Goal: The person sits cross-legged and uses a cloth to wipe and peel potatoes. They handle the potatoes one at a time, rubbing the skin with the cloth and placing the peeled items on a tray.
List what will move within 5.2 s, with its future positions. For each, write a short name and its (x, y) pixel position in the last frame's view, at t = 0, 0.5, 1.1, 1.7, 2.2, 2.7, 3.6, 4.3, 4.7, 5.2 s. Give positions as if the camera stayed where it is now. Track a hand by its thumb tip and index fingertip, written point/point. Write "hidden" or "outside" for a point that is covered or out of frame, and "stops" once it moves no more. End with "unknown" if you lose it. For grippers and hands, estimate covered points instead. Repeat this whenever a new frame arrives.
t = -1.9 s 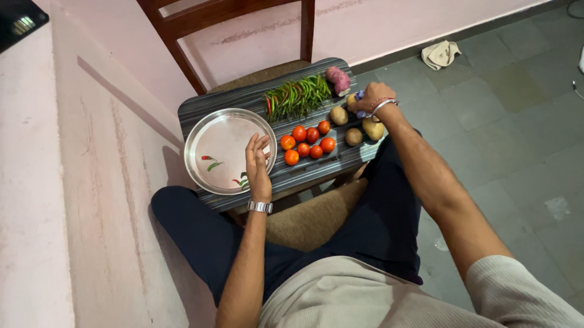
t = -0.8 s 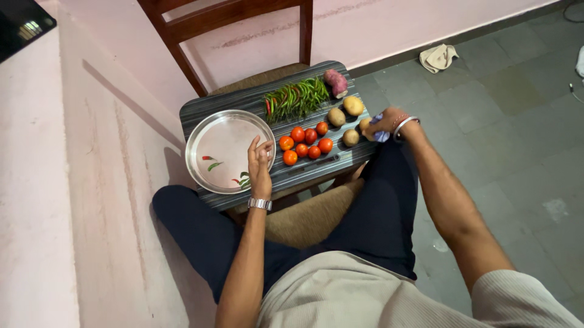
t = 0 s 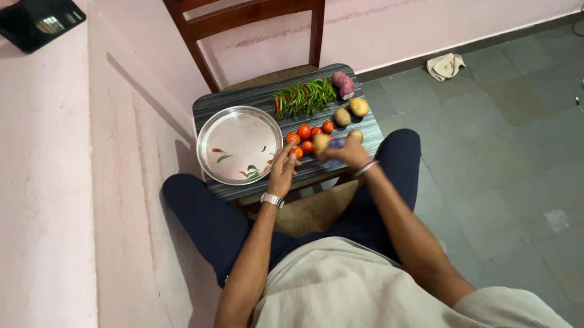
large oval yellow potato: (322, 145) (279, 165) (281, 168) stops
blue and white cloth: (338, 145) (304, 162) (290, 168) (289, 174) (289, 191) (289, 186) (290, 187) (289, 190) (297, 173) (294, 176)
left hand: (293, 156)/(293, 142) (265, 151)/(282, 152) (267, 152)/(286, 151) (270, 152)/(286, 149) (268, 152)/(285, 148) (270, 153)/(288, 149) (267, 153)/(293, 153) (268, 154)/(284, 158) (277, 157)/(285, 158) (272, 155)/(283, 154)
right hand: (322, 153)/(344, 138) (298, 161)/(305, 151) (287, 179)/(285, 170) (292, 181)/(284, 174) (287, 192)/(279, 181) (290, 191)/(282, 180) (290, 191)/(281, 180) (288, 194)/(280, 184) (296, 177)/(291, 163) (293, 182)/(285, 172)

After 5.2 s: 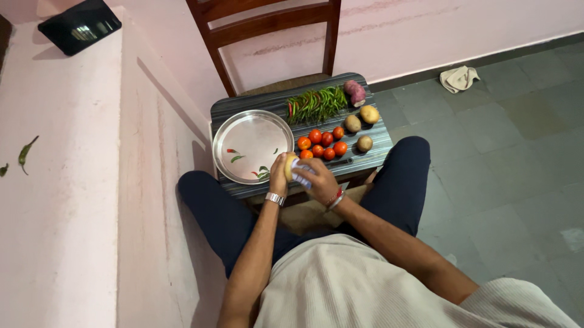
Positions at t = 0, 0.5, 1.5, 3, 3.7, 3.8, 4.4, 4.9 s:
blue and white cloth: (302, 173) (297, 181) (297, 181) (314, 172) (315, 173) (314, 174) (314, 168) (301, 176)
left hand: (282, 154)/(293, 153) (277, 153)/(289, 154) (279, 153)/(289, 154) (306, 197)/(293, 158) (326, 302)/(327, 238) (327, 257)/(329, 201) (301, 155)/(293, 143) (277, 154)/(292, 152)
right hand: (301, 179)/(293, 169) (298, 188)/(289, 179) (296, 187)/(289, 177) (307, 173)/(298, 168) (306, 174)/(298, 167) (305, 174)/(298, 168) (309, 162)/(302, 160) (299, 184)/(292, 170)

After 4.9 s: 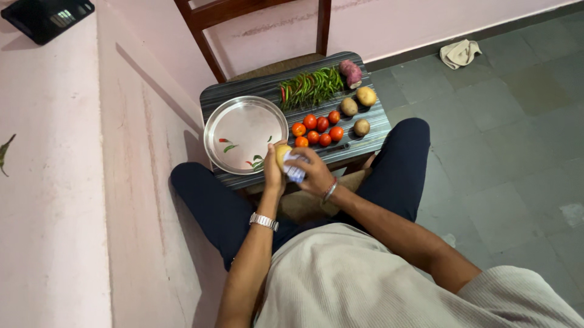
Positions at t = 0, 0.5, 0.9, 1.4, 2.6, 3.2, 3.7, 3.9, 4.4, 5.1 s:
large oval yellow potato: (284, 157) (290, 154) (285, 154) (285, 155) (282, 151) (281, 139) stops
blue and white cloth: (295, 168) (304, 152) (289, 173) (287, 175) (287, 168) (290, 151) (298, 140) (304, 140) (294, 144) (289, 152)
left hand: (270, 145)/(285, 142) (282, 146)/(288, 138) (269, 143)/(289, 143) (267, 145)/(291, 145) (262, 143)/(288, 142) (264, 128)/(287, 129) (271, 129)/(292, 130) (270, 130)/(291, 130) stops
right hand: (294, 176)/(286, 162) (300, 159)/(300, 143) (292, 177)/(284, 166) (288, 183)/(282, 171) (290, 172)/(283, 158) (298, 155)/(286, 143) (296, 146)/(294, 131) (299, 144)/(301, 130) (295, 147)/(293, 134) (289, 158)/(287, 141)

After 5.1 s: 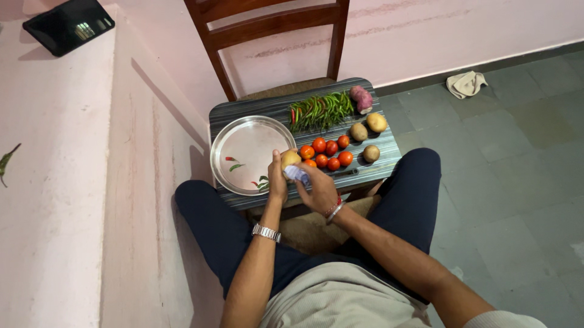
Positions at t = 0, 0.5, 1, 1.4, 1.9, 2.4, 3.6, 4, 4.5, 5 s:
large oval yellow potato: (290, 162) (294, 167) (300, 171) (295, 168) (298, 168) (290, 163) (287, 161) (283, 160) (297, 164) (300, 161)
blue and white cloth: (297, 174) (309, 163) (309, 164) (302, 172) (313, 158) (294, 176) (308, 167) (295, 181) (314, 162) (299, 173)
left hand: (273, 152)/(295, 152) (281, 152)/(301, 154) (288, 154)/(305, 161) (281, 154)/(303, 156) (286, 153)/(303, 159) (273, 152)/(293, 149) (275, 150)/(291, 145) (268, 149)/(288, 145) (290, 153)/(303, 158) (282, 153)/(307, 156)
right hand: (296, 180)/(296, 163) (305, 168)/(303, 155) (308, 168)/(304, 154) (302, 179)/(297, 165) (310, 164)/(308, 149) (297, 184)/(291, 170) (307, 172)/(305, 160) (296, 188)/(292, 176) (310, 167)/(311, 155) (299, 180)/(296, 167)

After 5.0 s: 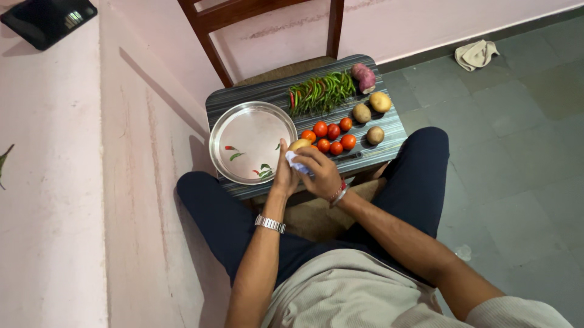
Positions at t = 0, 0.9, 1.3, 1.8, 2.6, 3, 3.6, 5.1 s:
large oval yellow potato: (299, 150) (296, 151) (299, 150) (300, 153) (287, 147) stops
blue and white cloth: (298, 163) (305, 157) (295, 167) (317, 146) (295, 166) (305, 162) (304, 161) (308, 160)
left hand: (280, 143)/(306, 145) (282, 142)/(302, 151) (284, 144)/(305, 148) (290, 145)/(307, 154) (271, 142)/(292, 143) (270, 142)/(291, 142) (273, 143)/(292, 142) (272, 145)/(297, 141)
right hand: (299, 170)/(295, 157) (305, 162)/(302, 148) (299, 173)/(292, 161) (314, 149)/(314, 136) (297, 173)/(293, 159) (301, 166)/(299, 153) (301, 167)/(299, 154) (303, 164)/(303, 151)

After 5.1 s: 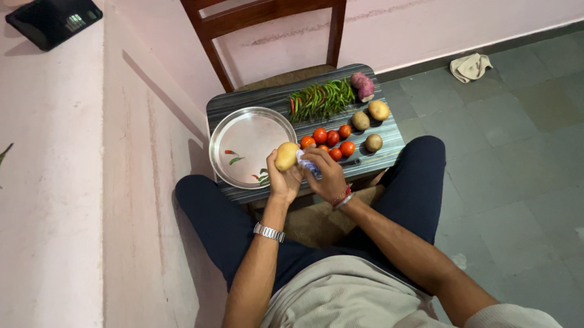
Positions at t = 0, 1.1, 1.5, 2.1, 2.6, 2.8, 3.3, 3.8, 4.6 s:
large oval yellow potato: (287, 156) (305, 162) (304, 166) (305, 161) (308, 158) (296, 158) (296, 157) (299, 164) (299, 159)
blue and white cloth: (308, 164) (317, 179) (316, 182) (317, 177) (322, 166) (316, 164) (306, 167) (312, 157) (306, 164)
left hand: (273, 149)/(297, 145) (312, 214)/(290, 180) (344, 269)/(321, 226) (352, 213)/(333, 172) (304, 154)/(307, 156) (289, 152)/(296, 154) (283, 150)/(300, 150) (289, 150)/(303, 153) (285, 150)/(304, 153)
right hand: (304, 168)/(304, 155) (313, 160)/(303, 164) (312, 162)/(303, 168) (311, 160)/(304, 164) (309, 163)/(308, 158) (304, 167)/(308, 152) (308, 174)/(301, 159) (312, 164)/(305, 149) (305, 170)/(301, 155)

